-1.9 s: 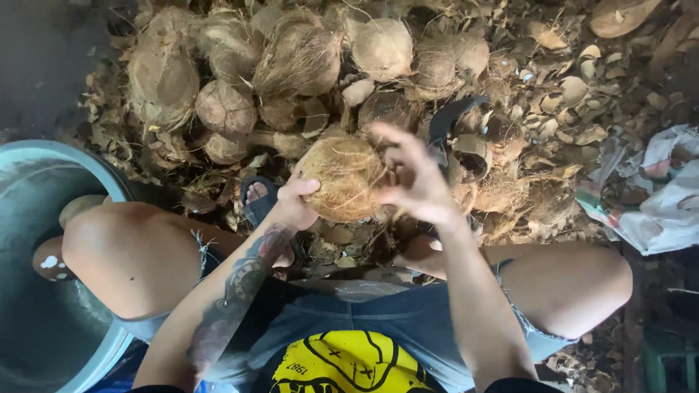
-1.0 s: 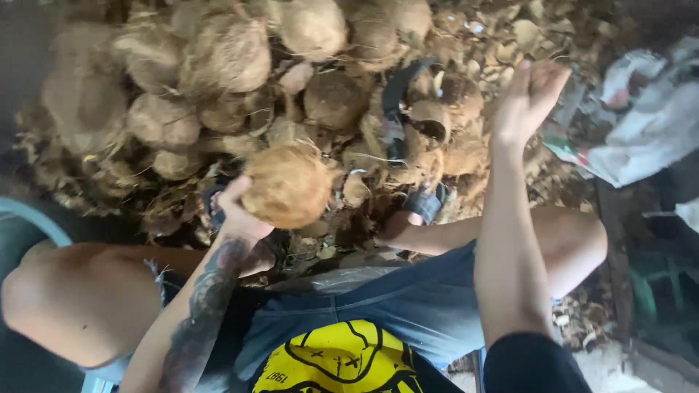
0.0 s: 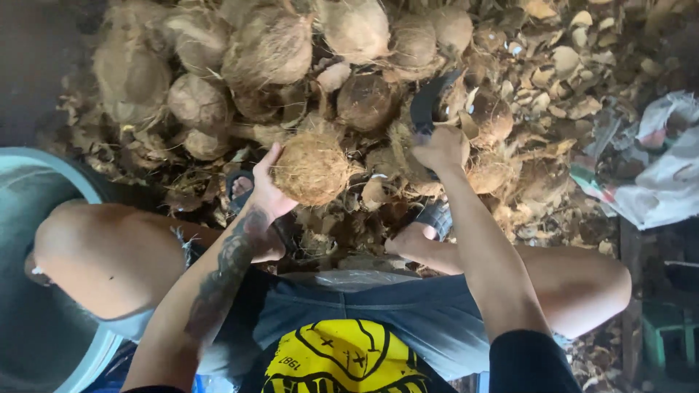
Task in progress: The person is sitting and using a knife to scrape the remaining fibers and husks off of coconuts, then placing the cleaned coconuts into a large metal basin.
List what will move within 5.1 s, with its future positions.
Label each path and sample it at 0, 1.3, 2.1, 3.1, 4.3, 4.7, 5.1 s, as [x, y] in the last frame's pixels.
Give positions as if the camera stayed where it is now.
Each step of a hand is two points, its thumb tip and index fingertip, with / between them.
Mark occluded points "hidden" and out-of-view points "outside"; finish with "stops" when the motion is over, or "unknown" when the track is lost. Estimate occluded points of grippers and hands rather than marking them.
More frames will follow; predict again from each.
round brown coconut: [312, 169] [299, 165] [299, 159] [300, 167] [300, 167] [296, 169] [301, 163]
curved dark machete knife: [426, 109] [336, 208] [371, 215] [353, 232] [359, 237] [474, 305] [397, 210]
left hand: [284, 145]/[311, 143] [277, 144]/[302, 149] [269, 140]/[296, 143] [270, 141]/[299, 144] [273, 143]/[294, 142] [274, 147]/[292, 148] [267, 136]/[298, 137]
right hand: [415, 154]/[424, 153] [357, 258]/[359, 269] [356, 274]/[353, 280] [349, 258]/[354, 272] [351, 253]/[352, 264] [359, 265]/[364, 264] [366, 258]/[366, 270]

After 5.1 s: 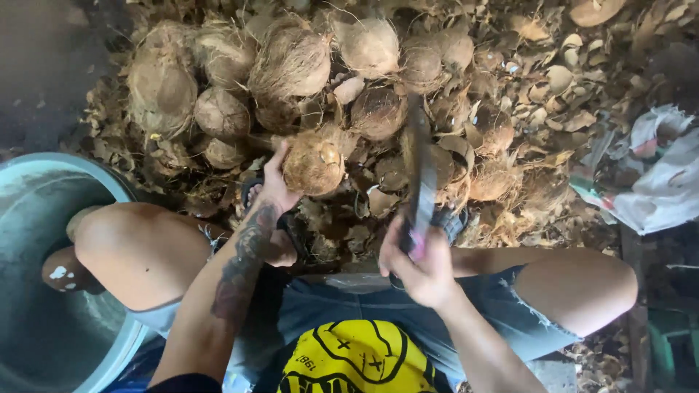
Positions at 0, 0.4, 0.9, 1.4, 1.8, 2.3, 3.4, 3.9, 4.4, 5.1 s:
curved dark machete knife: [421, 191] [373, 233] [362, 217] [355, 210] [465, 197] [403, 190] [385, 204] [373, 226] stops
right hand: [384, 247]/[384, 258] [366, 260]/[369, 268] [359, 253]/[362, 261] [358, 254]/[359, 260] [381, 249]/[381, 258] [382, 241]/[381, 250] [378, 242]/[376, 254] [371, 257]/[375, 265] [359, 253]/[368, 256] [364, 256]/[373, 273]

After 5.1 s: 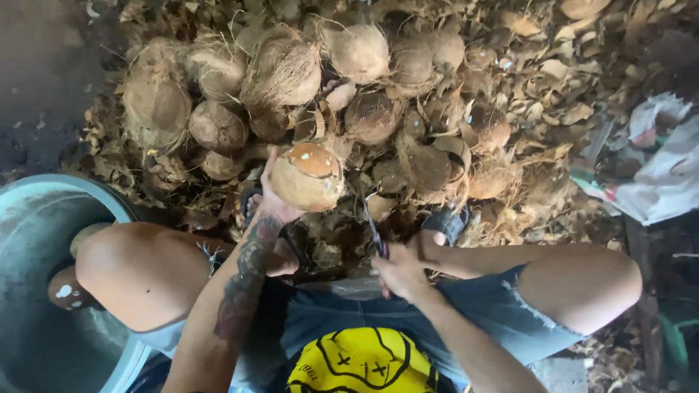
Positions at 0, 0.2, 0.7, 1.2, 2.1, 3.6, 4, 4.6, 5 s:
round brown coconut: [307, 177] [319, 185] [312, 180] [320, 185] [310, 184] [318, 172] [313, 177] stops
curved dark machete knife: [374, 229] [436, 190] [403, 210] [388, 219] [356, 220] [399, 191] [369, 244] [374, 234] [378, 246]
left hand: [278, 147]/[311, 147] [296, 159]/[317, 162] [282, 149]/[310, 150] [299, 159]/[320, 163] [300, 166]/[313, 166] [294, 148]/[312, 145] [298, 154]/[311, 152] [288, 154]/[310, 153] [295, 156]/[310, 158]
right hand: [368, 262]/[377, 278] [384, 250]/[382, 270] [386, 258]/[387, 269] [380, 258]/[386, 280] [372, 267]/[380, 275] [384, 253]/[385, 255] [363, 262]/[359, 265] [367, 263]/[366, 265] [365, 261]/[365, 265]

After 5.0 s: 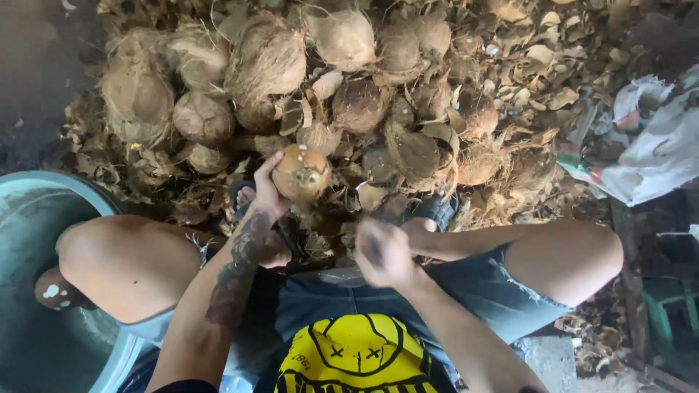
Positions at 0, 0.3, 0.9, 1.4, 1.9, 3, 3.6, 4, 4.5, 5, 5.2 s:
round brown coconut: [300, 172] [297, 163] [300, 171] [293, 163] [303, 170] [307, 166] [302, 166] [300, 177] [310, 183] [303, 171] [299, 174]
curved dark machete knife: [369, 238] [365, 199] [379, 199] [363, 195] [353, 210] [371, 233] [367, 232] [360, 225] [499, 276] [435, 182] [346, 205]
left hand: [282, 153]/[297, 155] [267, 142]/[292, 141] [274, 147]/[296, 146] [263, 142]/[293, 141] [275, 149]/[299, 149] [278, 145]/[297, 144] [274, 146]/[290, 145] [285, 150]/[299, 157] [297, 155]/[312, 162] [287, 148]/[301, 152] [287, 148]/[302, 152]
right hand: [357, 254]/[357, 258] [362, 246]/[363, 253] [362, 242]/[362, 245] [360, 246]/[362, 258] [351, 260]/[353, 270] [357, 251]/[360, 264] [355, 252]/[358, 264] [359, 241]/[362, 244] [360, 242]/[365, 250] [363, 236]/[367, 241] [359, 244]/[367, 250]

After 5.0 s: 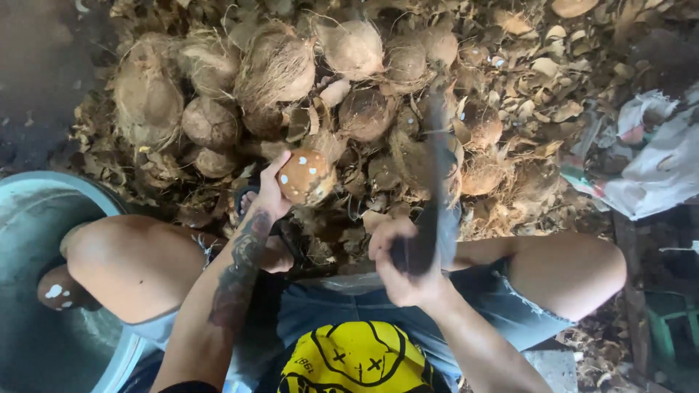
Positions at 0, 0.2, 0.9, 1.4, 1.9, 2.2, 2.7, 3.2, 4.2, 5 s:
round brown coconut: [306, 178] [301, 181] [305, 178] [310, 191] [302, 175] [293, 166] [300, 180] [306, 186] [302, 189] [303, 174]
curved dark machete knife: [437, 191] [348, 213] [363, 231] [354, 226] [371, 240] [371, 202] [354, 219] [364, 242] [335, 215] [374, 216]
left hand: [289, 156]/[304, 159] [290, 155]/[304, 159] [285, 156]/[304, 154] [298, 160]/[307, 167] [284, 162]/[291, 156] [261, 148]/[284, 144] [275, 152]/[298, 154] [281, 152]/[305, 157] [295, 162]/[306, 170] [274, 151]/[293, 147]
right hand: [365, 245]/[369, 249] [361, 252]/[368, 258] [361, 263]/[361, 270] [355, 261]/[362, 259] [366, 261]/[363, 271] [358, 248]/[358, 259] [353, 260]/[354, 270] [354, 262]/[354, 269] [362, 257]/[361, 255] [368, 255]/[367, 262]

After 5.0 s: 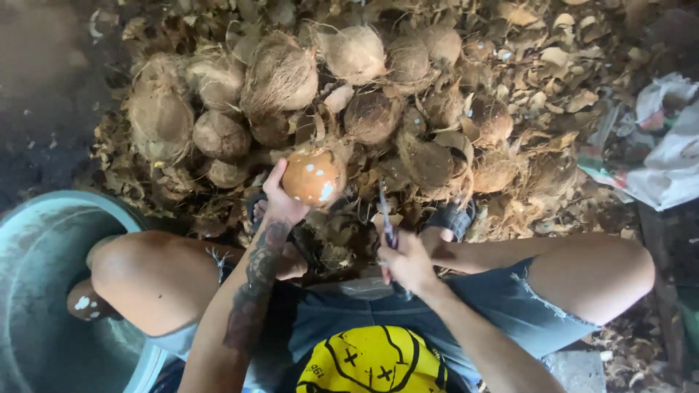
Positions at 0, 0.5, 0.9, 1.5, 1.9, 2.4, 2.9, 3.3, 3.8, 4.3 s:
curved dark machete knife: [386, 215] [379, 234] [347, 208] [362, 223] [481, 272] [440, 212] [405, 185] [354, 215] [399, 250] [483, 285]
left hand: [285, 154]/[303, 150] [294, 161]/[309, 157] [298, 165]/[308, 157] [298, 169]/[312, 166] [289, 165]/[310, 170] [292, 163]/[312, 170] [280, 146]/[318, 145] [299, 158]/[316, 160] [289, 157]/[306, 158] [292, 164]/[311, 166]
right hand: [381, 254]/[380, 262] [372, 262]/[377, 275] [369, 260]/[372, 256] [364, 259]/[372, 278] [384, 256]/[380, 262] [389, 261]/[384, 265] [396, 246]/[395, 240] [373, 257]/[375, 262] [369, 269]/[371, 270] [374, 258]/[379, 266]

